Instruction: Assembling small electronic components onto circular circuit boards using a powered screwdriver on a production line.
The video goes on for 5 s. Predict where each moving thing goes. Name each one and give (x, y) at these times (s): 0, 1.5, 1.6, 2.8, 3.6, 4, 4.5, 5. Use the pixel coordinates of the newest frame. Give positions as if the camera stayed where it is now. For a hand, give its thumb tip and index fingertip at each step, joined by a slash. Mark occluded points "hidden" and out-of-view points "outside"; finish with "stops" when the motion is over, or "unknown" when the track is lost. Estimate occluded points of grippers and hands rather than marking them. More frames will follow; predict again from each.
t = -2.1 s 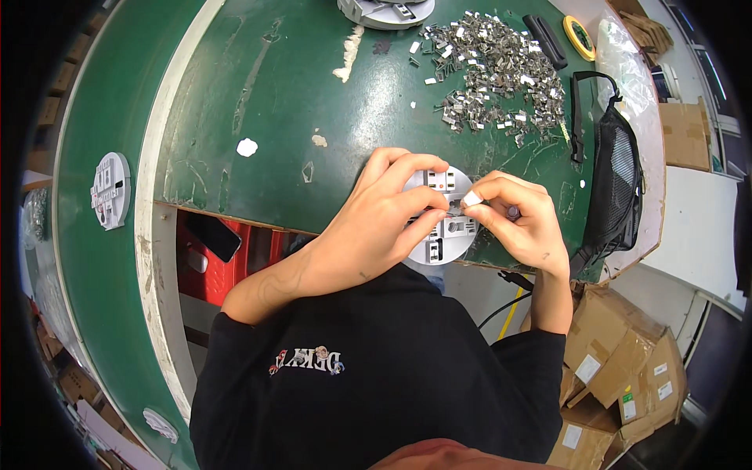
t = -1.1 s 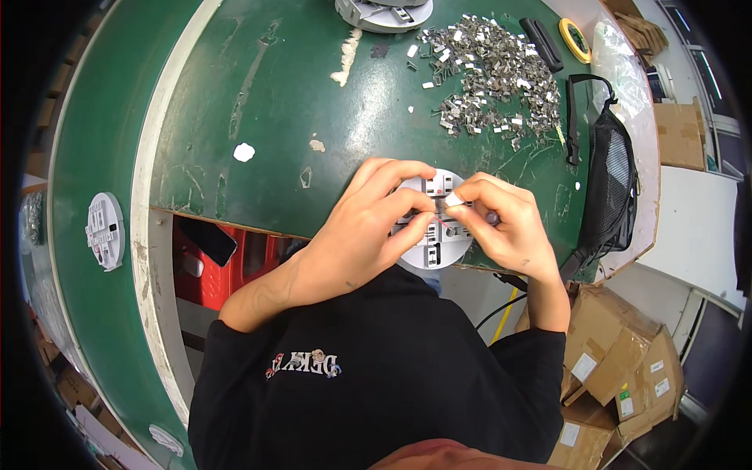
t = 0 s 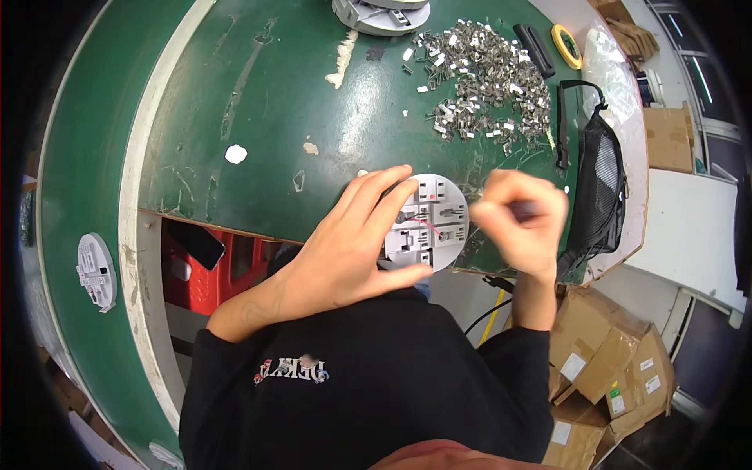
round grey plastic socket plate: (423, 223) (420, 228) (420, 228) (421, 227) (418, 226) (416, 229) stops
small purple-handled screwdriver: (522, 210) (498, 204) (499, 210) (491, 255) (461, 247) (454, 240) (479, 232) (517, 273)
left hand: (414, 249)/(421, 189) (419, 243)/(420, 180) (416, 242)/(419, 186) (419, 229)/(419, 226) (402, 230)/(406, 223) (401, 226)/(405, 219) (404, 239)/(409, 207) (415, 265)/(421, 178)
right hand: (474, 198)/(479, 219) (440, 192)/(438, 177) (439, 202)/(438, 189) (447, 234)/(455, 231) (444, 224)/(440, 222) (442, 227)/(439, 227) (432, 216)/(445, 233) (482, 237)/(478, 272)

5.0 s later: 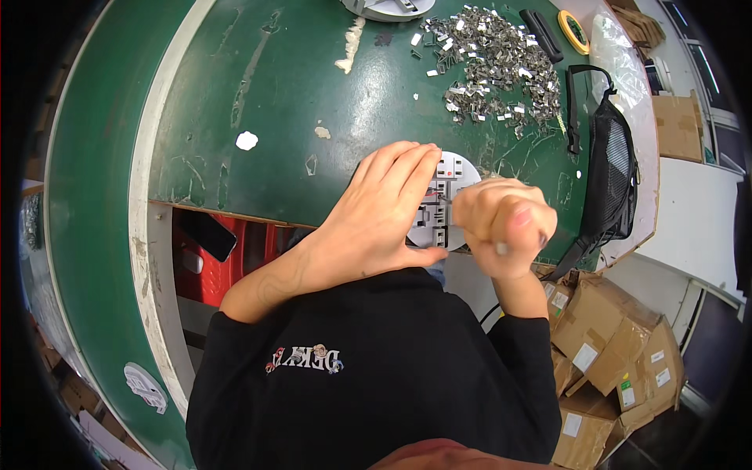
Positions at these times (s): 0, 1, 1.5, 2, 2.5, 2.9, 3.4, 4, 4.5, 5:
round grey plastic socket plate: (437, 202) (123, 79) stops
round grey plastic socket plate: hidden outside outside (401, 217) (428, 195) (435, 199) (439, 178) (436, 166) (435, 157) (430, 149)
small purple-handled screwdriver: (541, 239) (490, 153) (473, 130) (469, 156) (490, 143) (485, 123) (526, 151) (519, 179) (507, 190) (485, 175)
left hand: (432, 246)/(438, 155) (220, 5)/outside outside (361, 267)/(429, 182) (403, 241)/(452, 168) (409, 244)/(463, 173) (420, 227)/(458, 153) (433, 173)/(434, 165) (429, 162)/(428, 155) (416, 153)/(419, 143)
right hand: (504, 201)/(500, 242) (565, 139)/(556, 153) (475, 126)/(466, 110) (458, 155)/(451, 140) (472, 140)/(473, 130) (468, 123)/(467, 112) (483, 150)/(480, 136) (473, 179)/(474, 165) (462, 176)/(465, 161) (456, 162)/(454, 144)

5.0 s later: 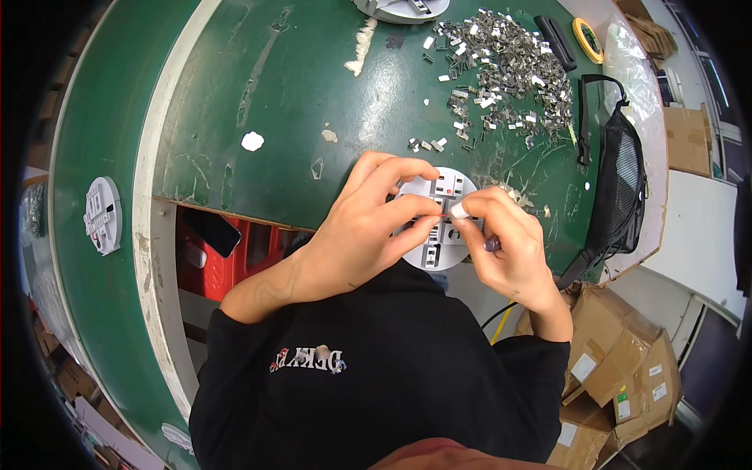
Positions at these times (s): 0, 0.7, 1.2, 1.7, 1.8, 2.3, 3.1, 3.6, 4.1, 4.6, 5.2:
round grey plastic socket plate: (437, 219) (428, 210) (428, 210) (428, 208) (428, 208) (419, 219) (140, 54) stops
round grey plastic socket plate: outside outside outside outside outside outside outside (440, 102) (439, 170) (441, 166) (440, 158)
small purple-handled screwdriver: (492, 243) (459, 231) (472, 219) (507, 244) (517, 252) (606, 203) (510, 139) (503, 141) (531, 186) (518, 196) (508, 196)
left hand: (422, 221)/(426, 215) (414, 210)/(419, 204) (411, 221)/(426, 190) (418, 256)/(430, 168) (419, 257)/(432, 170) (405, 265)/(426, 165) outside (408, 164)/(446, 46) (434, 198)/(458, 144) (440, 169)/(451, 159) (437, 160)/(450, 150)
right hand: (464, 225)/(461, 213) (449, 214)/(441, 203) (452, 209)/(454, 214) (497, 217)/(489, 259) (486, 214)/(473, 255) (571, 163)/(559, 199) (492, 138)/(490, 122) (487, 132)/(487, 117) (484, 181)/(484, 168) (473, 178)/(483, 171) (469, 171)/(473, 160)

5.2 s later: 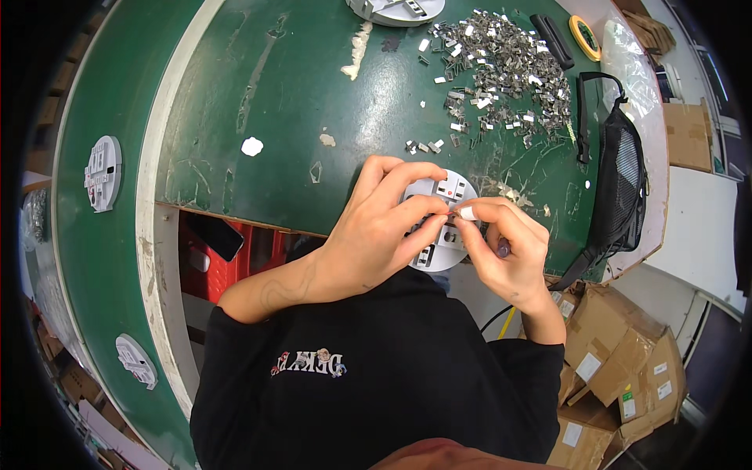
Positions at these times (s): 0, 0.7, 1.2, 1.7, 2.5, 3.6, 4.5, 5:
round grey plastic socket plate: (434, 220) (431, 211) (424, 210) (424, 218) (424, 218) (101, 199) stops
round grey plastic socket plate: hidden hidden hidden hidden hidden outside (365, 65) (368, 105)
round grey plastic socket plate: hidden hidden hidden hidden hidden outside (365, 103) (371, 134)
small purple-handled screwdriver: (503, 248) (488, 236) (474, 227) (474, 226) (518, 262) (545, 201) (491, 134) (451, 104)
left hand: (431, 219)/(443, 211) (414, 210)/(426, 203) (411, 211)/(422, 203) (414, 222)/(422, 193) (422, 267)/(436, 177) outside (341, 140)/(349, 14) (341, 149)/(348, 40)
right hand: (463, 225)/(467, 218) (453, 217)/(451, 207) (446, 217)/(447, 210) (450, 213)/(452, 213) (488, 228)/(479, 266) (504, 178)/(522, 206) (474, 129)/(478, 113) (449, 107)/(449, 95)

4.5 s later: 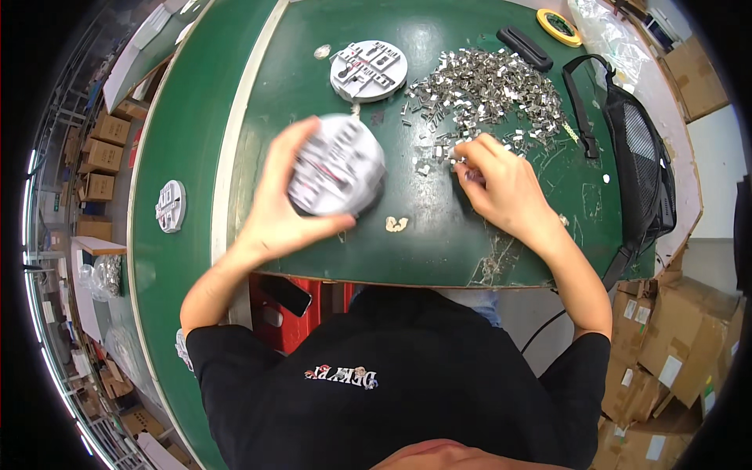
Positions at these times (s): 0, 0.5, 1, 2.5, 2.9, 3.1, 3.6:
round grey plastic socket plate: (334, 163) (352, 190) (324, 168) (455, 245) (453, 244) stops
round grey plastic socket plate: (350, 188) (369, 208) (326, 168) stops
small purple-handled screwdriver: (475, 176) (431, 162) (494, 134) (519, 207) (509, 204) (508, 213) (493, 250)
left hand: (344, 220)/(316, 123) (351, 226)/(327, 140) (333, 211)/(312, 119) (450, 240)/(455, 236) (449, 241)/(454, 235) (443, 243)/(449, 235) (440, 245)/(443, 236)
right hand: (459, 176)/(456, 161) (430, 165)/(427, 155) (465, 132)/(461, 124) (477, 226)/(477, 221) (474, 226)/(472, 221) (473, 228)/(472, 222) (467, 236)/(462, 231)

